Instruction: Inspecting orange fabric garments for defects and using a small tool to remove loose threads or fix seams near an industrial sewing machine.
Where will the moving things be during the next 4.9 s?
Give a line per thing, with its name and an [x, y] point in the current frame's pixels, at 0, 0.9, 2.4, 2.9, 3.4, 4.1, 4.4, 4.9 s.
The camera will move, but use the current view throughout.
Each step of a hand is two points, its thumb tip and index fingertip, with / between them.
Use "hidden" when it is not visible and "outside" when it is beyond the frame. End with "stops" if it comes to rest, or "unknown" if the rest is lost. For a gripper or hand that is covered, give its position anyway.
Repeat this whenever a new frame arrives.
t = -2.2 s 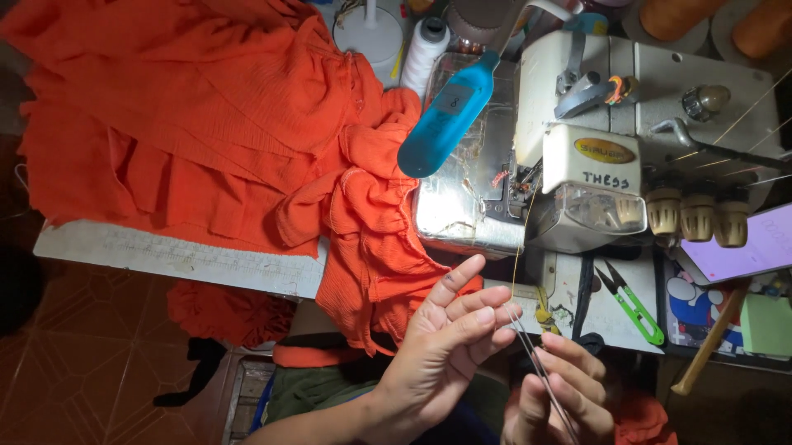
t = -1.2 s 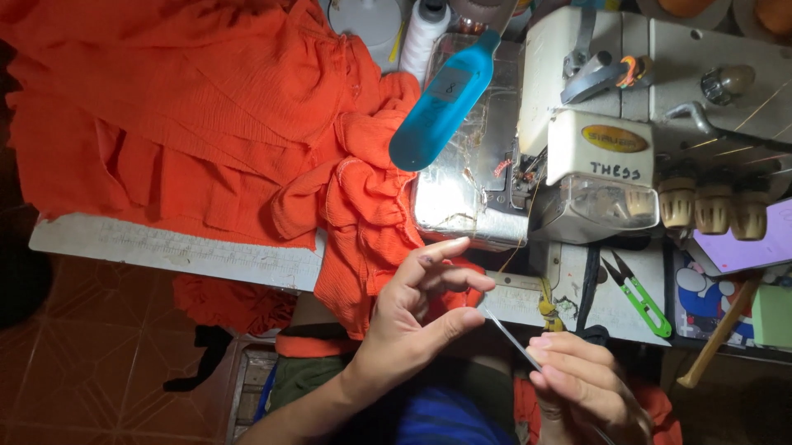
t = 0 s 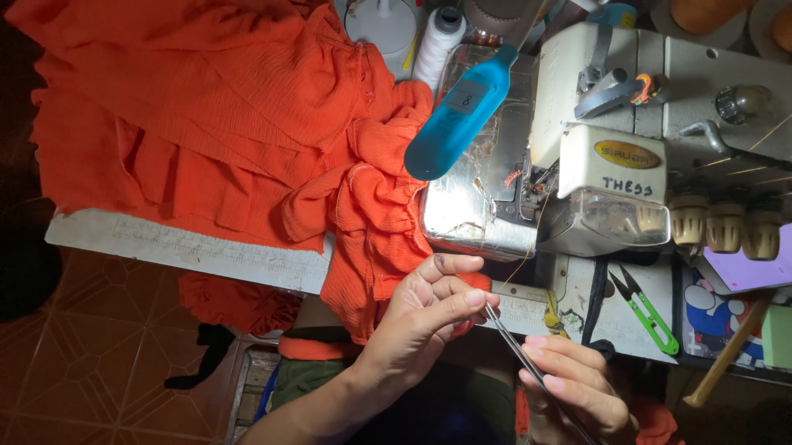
metal tweezers: [535, 372] [553, 286] [555, 268] stops
orange thread strand: [516, 269] [510, 255] [514, 252] stops
left hand: [481, 294]/[480, 265] [332, 238]/[344, 236] [344, 239]/[349, 237] stops
right hand: [525, 374]/[551, 382] [541, 259]/[553, 277] [547, 238]/[553, 259] [548, 236]/[553, 258] [546, 235]/[553, 254] [549, 232]/[557, 253] stops

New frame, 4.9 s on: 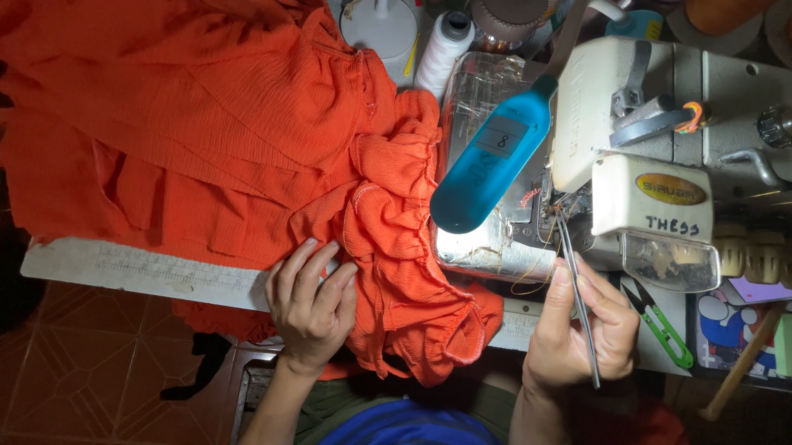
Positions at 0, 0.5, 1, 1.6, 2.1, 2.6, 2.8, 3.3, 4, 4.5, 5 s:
metal tweezers: [579, 302] [580, 298] [607, 310] [572, 268] [561, 261] [550, 323] [547, 341] [645, 314] [589, 288] [613, 301] [679, 375]
orange thread strand: [528, 278] [530, 278] [528, 274] [528, 274] [528, 274] hidden hidden hidden hidden [393, 168] [389, 153]
left hand: [347, 269]/[353, 265] [347, 268]/[352, 264] [344, 269]/[348, 262] [335, 278]/[340, 264] [334, 280]/[338, 267] [459, 267]/[429, 217] [513, 239]/[515, 206] [435, 210]/[413, 162] [453, 214]/[432, 175] [355, 164]/[340, 147] [333, 137]/[314, 110]
right hand: [567, 266]/[579, 287] [570, 261]/[578, 282] [589, 287]/[605, 291] [549, 227]/[568, 237] [552, 209]/[553, 231] [541, 313]/[570, 338] [537, 352]/[572, 373] [632, 278]/[651, 304] [591, 284]/[596, 289] [610, 295]/[626, 305] [669, 364]/[646, 356]

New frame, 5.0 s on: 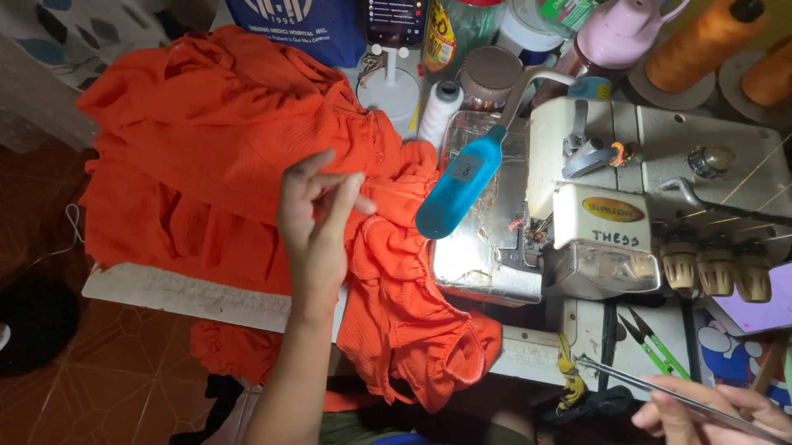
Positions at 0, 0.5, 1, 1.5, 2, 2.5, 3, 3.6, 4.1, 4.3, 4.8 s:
metal tweezers: [681, 399] outside [746, 329] hidden hidden hidden hidden hidden hidden hidden hidden
orange ruffled garment with straps: [402, 297] [402, 297] [402, 297] [402, 297] [404, 279] [392, 326] [380, 368] [253, 347] stops
left hand: [353, 177]/[340, 157] [412, 266]/[408, 238] [390, 308]/[394, 292] [403, 313]/[398, 287] [395, 307]/[361, 250] [427, 336]/[390, 297] [183, 442]/[188, 369] [80, 365]/[68, 354] [251, 372]/[256, 350] [281, 355]/[286, 343] [289, 207]/[315, 201]
right hand: [669, 388]/[648, 382] [781, 381]/[765, 377] [712, 320]/[766, 324] [652, 291]/[676, 302] [436, 353]/[450, 324] unknown

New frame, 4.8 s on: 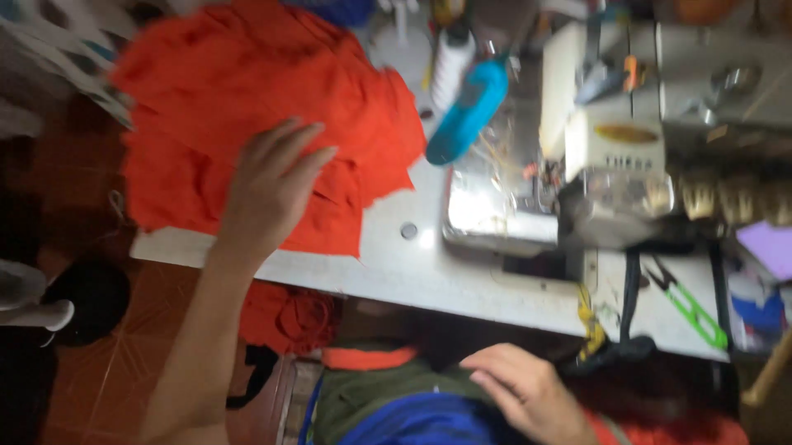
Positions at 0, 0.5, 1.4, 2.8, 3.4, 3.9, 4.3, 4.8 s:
orange crinkled garment body: [285, 99] [297, 106] [363, 234] [445, 259] [449, 251] [461, 246] [452, 232] [452, 232]
left hand: [301, 161]/[326, 153] [315, 132]/[319, 141] [266, 233]/[299, 209] [507, 181]/[538, 146] [521, 138]/[528, 100] [512, 154]/[521, 135] [503, 183]/[517, 174] unknown
right hand: [477, 377]/[466, 366] [315, 157]/[353, 90] [411, 224]/[422, 204] [504, 308]/[494, 297] [508, 313]/[506, 303] [529, 327]/[522, 314] [701, 360]/[694, 350] outside

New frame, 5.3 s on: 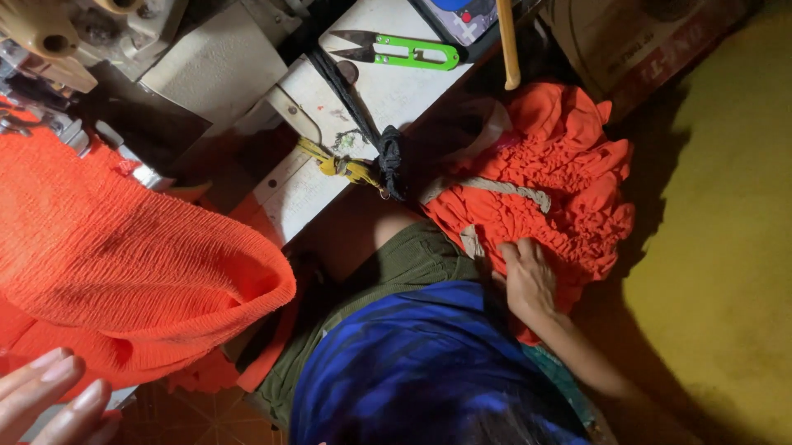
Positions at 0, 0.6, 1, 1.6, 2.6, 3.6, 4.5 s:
orange crinkled garment body: [130, 260] [130, 260] [130, 260] [130, 260] [130, 260] [130, 260] [130, 176]
orange gathered ruffle piece: [520, 266] [534, 286] [454, 401] hidden outside outside outside
left hand: [113, 406]/[95, 384] [216, 378]/[232, 346] outside/[423, 332] unknown
right hand: [497, 269]/[502, 250] [559, 280]/[542, 278] [524, 335]/[484, 338] outside [117, 317]/[89, 271] outside/[23, 351] [190, 289]/[170, 242]

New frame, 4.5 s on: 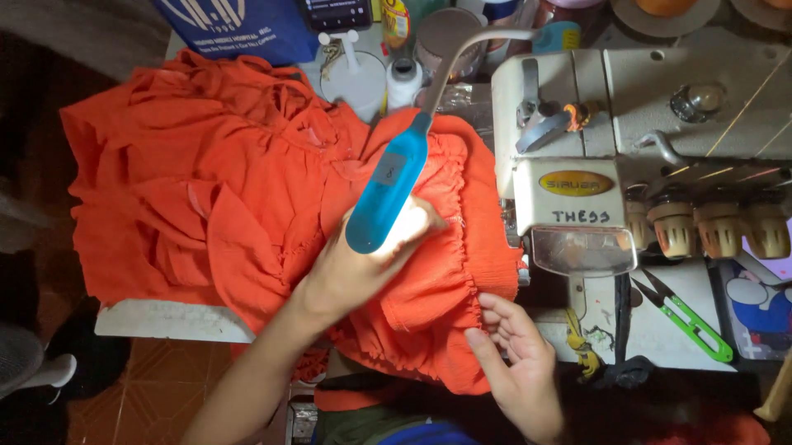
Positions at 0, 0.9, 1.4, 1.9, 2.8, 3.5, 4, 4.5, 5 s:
orange crinkled garment body: [485, 247] [444, 147] [445, 145] [445, 134] [458, 144] [464, 156] [456, 153] [447, 154] [445, 152]
orange gathered ruffle piece: [402, 284] [442, 306] [461, 299] [469, 291] [425, 305] [431, 301] [436, 304] [466, 297] [474, 296]
left hand: [428, 231]/[436, 226] [504, 264]/[505, 260] [463, 266]/[500, 235] [476, 233]/[492, 206] [332, 430]/[352, 421] [366, 380]/[393, 364] unknown
right hand: [471, 334]/[481, 299] [502, 345]/[496, 356] [524, 344]/[524, 365] [533, 332]/[514, 308] [522, 358]/[505, 313] [431, 392]/[424, 355] [515, 406]/[480, 359] [511, 383]/[490, 330] [512, 369]/[507, 365]

